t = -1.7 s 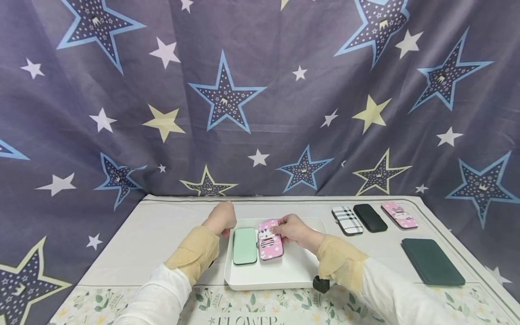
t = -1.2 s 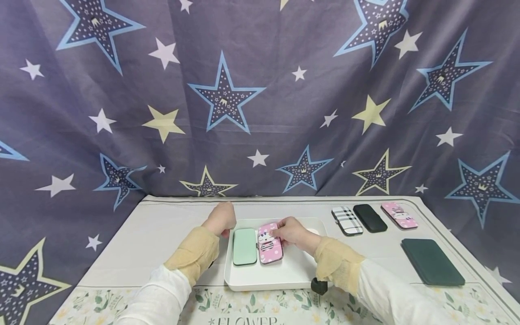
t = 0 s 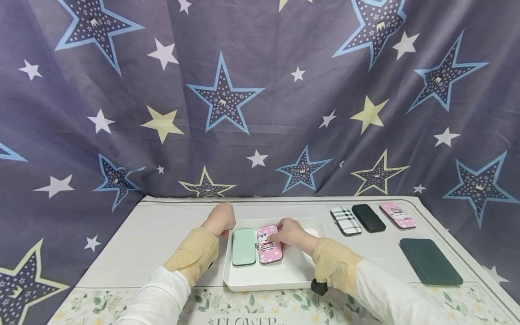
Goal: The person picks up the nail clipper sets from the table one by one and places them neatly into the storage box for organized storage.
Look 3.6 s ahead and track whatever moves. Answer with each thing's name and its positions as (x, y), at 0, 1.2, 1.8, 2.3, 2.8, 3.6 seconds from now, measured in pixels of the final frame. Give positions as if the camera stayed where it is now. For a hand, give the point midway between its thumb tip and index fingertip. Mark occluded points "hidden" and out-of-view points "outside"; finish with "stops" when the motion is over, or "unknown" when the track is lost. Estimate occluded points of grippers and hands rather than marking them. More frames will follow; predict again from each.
right hand: (266, 235) (270, 234) (272, 219) (292, 194) (323, 188) (394, 203)

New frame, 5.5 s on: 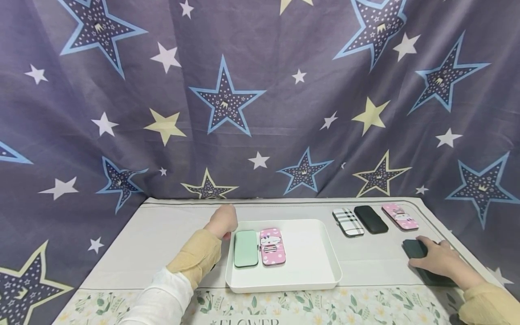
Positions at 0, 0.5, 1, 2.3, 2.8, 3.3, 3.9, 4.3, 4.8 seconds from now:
large dark green case: (431, 262) (430, 259) hidden (377, 223) (357, 219) (337, 217) (316, 220) (309, 226) (305, 236)

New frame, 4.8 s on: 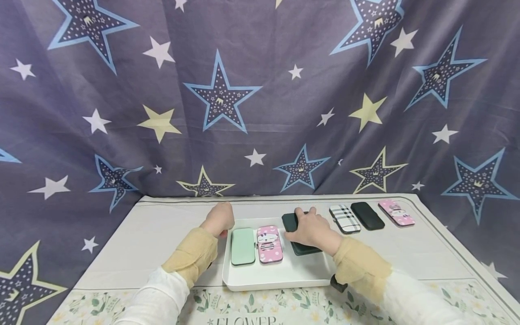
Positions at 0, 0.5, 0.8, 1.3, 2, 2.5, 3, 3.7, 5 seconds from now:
large dark green case: (301, 234) (299, 241) (301, 243) stops
right hand: (284, 220) (281, 228) (283, 231) (284, 232) (284, 231) (284, 229) (287, 217) (296, 187) (324, 188)

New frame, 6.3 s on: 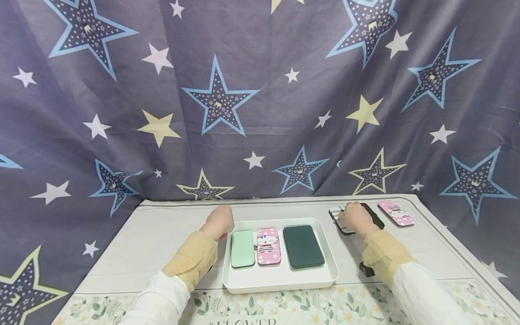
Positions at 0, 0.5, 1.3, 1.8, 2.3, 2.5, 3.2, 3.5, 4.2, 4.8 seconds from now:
white plaid nail clipper case: (343, 220) (343, 220) (343, 219) (343, 219) (342, 219) (341, 218) (342, 217) (342, 214) (335, 200) (323, 193)
right hand: (338, 213) (338, 214) (338, 216) (338, 216) (340, 216) (340, 214) (340, 213) (339, 210) (333, 197) (321, 190)

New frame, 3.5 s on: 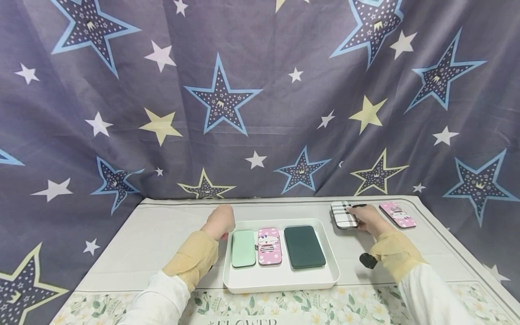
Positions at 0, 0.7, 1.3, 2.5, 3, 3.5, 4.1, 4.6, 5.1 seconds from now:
white plaid nail clipper case: (344, 215) (338, 201) (326, 194) (289, 197) (271, 209) (258, 220) (250, 233) (247, 238) (242, 241)
right hand: (340, 211) (335, 198) (323, 190) (285, 192) (268, 204) (255, 214) (249, 226) (245, 231) (242, 235)

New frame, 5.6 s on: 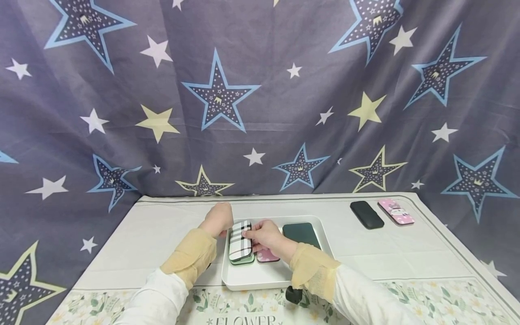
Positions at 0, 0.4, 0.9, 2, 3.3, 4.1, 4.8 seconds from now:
right hand: (240, 233) (241, 235) (241, 235) (245, 238) (250, 216) (275, 191) (315, 175)

